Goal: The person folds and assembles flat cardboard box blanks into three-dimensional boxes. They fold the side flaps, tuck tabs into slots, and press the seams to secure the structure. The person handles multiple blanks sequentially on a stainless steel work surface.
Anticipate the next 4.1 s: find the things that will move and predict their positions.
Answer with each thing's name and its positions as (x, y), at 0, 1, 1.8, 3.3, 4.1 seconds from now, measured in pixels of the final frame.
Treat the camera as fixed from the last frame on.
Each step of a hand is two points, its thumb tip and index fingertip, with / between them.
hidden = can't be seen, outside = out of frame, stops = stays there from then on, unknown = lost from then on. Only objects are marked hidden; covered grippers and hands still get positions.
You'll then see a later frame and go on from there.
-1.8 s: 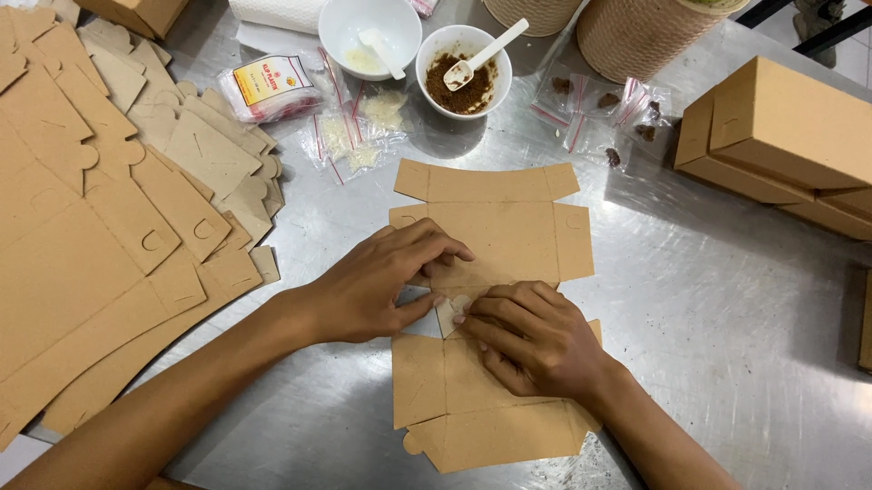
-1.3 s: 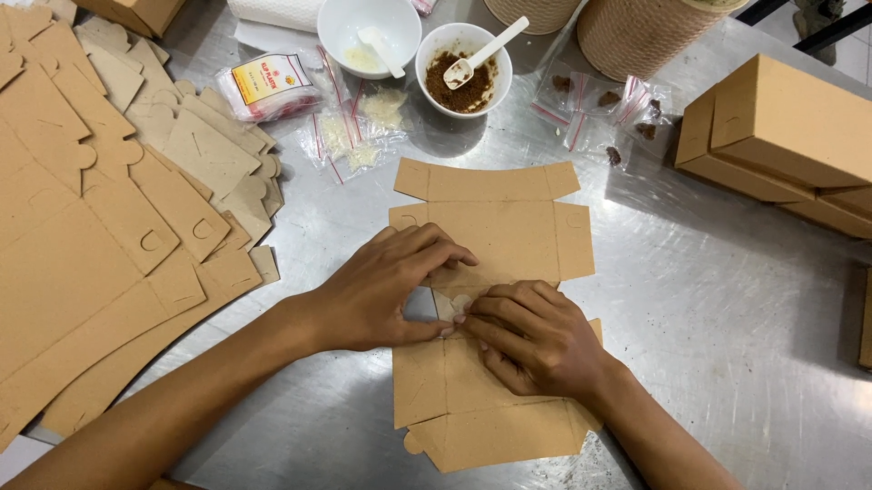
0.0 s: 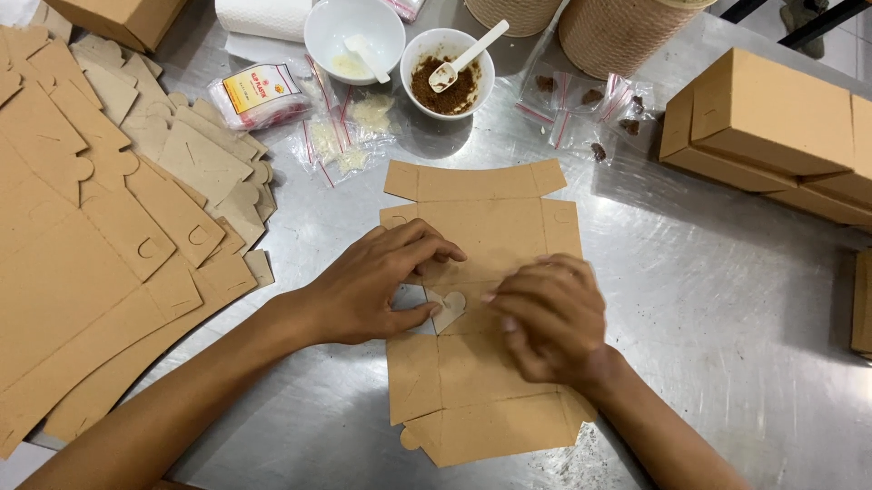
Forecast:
brown cardboard box blank: (488, 312) (502, 320) (480, 354) (477, 321) (479, 311)
left hand: (433, 306)/(459, 258) (434, 326)/(442, 322) (443, 261)/(457, 216) (442, 353)/(524, 302) (488, 339)/(520, 299)
right hand: (508, 316)/(491, 307) (580, 320)/(567, 312) (576, 414)/(557, 408) (541, 323)/(585, 224) (558, 280)/(582, 216)

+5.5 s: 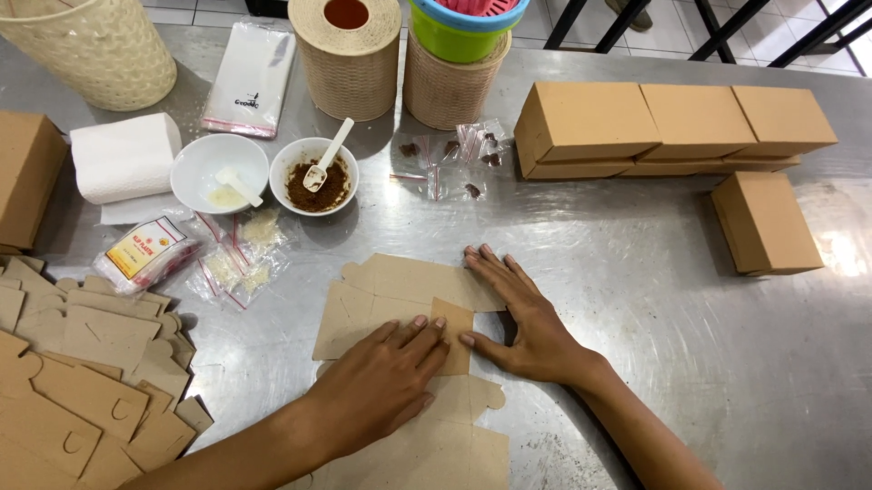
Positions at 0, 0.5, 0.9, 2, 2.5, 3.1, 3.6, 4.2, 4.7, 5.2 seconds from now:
right hand: (459, 338)/(466, 258) (467, 312)/(467, 255) (457, 354)/(464, 259) (467, 319)/(458, 276) (459, 343)/(457, 273) (457, 364)/(454, 275) (465, 327)/(461, 269) (461, 338)/(460, 268) (458, 369)/(459, 268) (463, 326)/(459, 269)

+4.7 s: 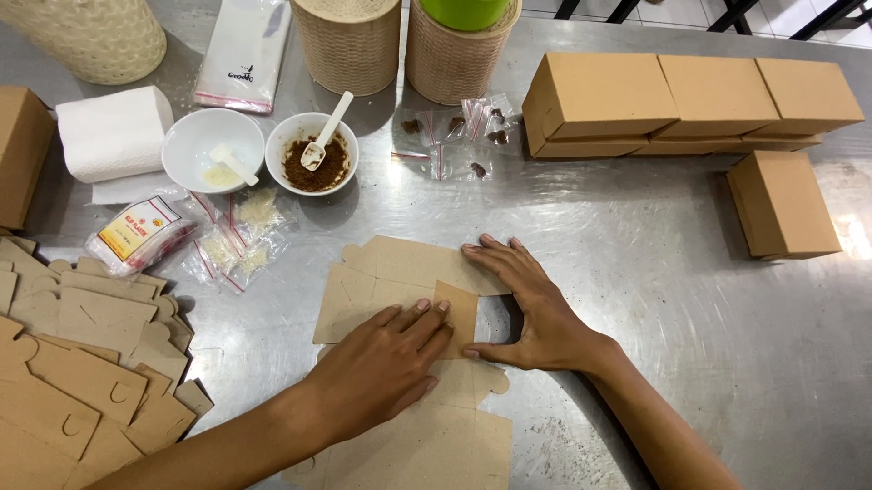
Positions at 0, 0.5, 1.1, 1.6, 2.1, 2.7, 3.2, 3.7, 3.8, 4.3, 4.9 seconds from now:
brown cardboard box blank: (413, 365) (413, 364) (387, 391) (386, 392) (437, 400) (450, 394) stops
left hand: (434, 380)/(451, 326) (427, 389)/(449, 328) (331, 302)/(316, 263) (347, 308)/(333, 276) (410, 357)/(401, 304) (395, 319)/(405, 271) (398, 346)/(404, 265) (402, 377)/(412, 237) (401, 376)/(414, 237) (397, 329)/(410, 242) (401, 343)/(408, 243)
right hand: (463, 355)/(465, 252) (468, 311)/(464, 252) (459, 337)/(439, 336) (440, 354)/(432, 341) (463, 348)/(454, 329) (435, 380)/(420, 331) (435, 362)/(424, 324) stops

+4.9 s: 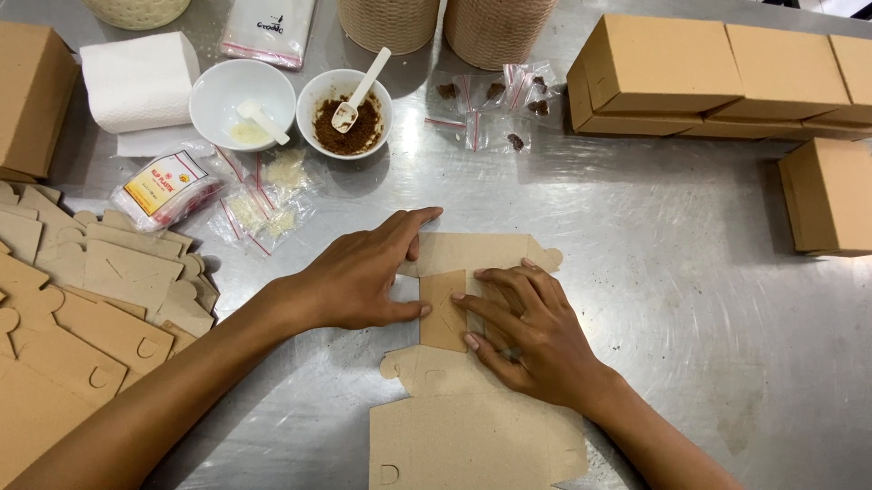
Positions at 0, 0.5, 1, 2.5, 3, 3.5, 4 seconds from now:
brown cardboard box blank: (474, 369) (477, 370) (476, 370) (474, 370) (474, 372) (476, 375) (486, 384)
left hand: (428, 317)/(440, 214) (428, 340)/(446, 214) (428, 319)/(444, 218) (426, 332)/(442, 220) (418, 289)/(444, 223) (426, 336)/(445, 220) (447, 381)/(456, 246)
right hand: (465, 335)/(456, 299) (468, 336)/(458, 299) (466, 335)/(457, 299) (465, 336)/(458, 300) (466, 335)/(456, 300) (474, 344)/(457, 305) (521, 352)/(532, 265)

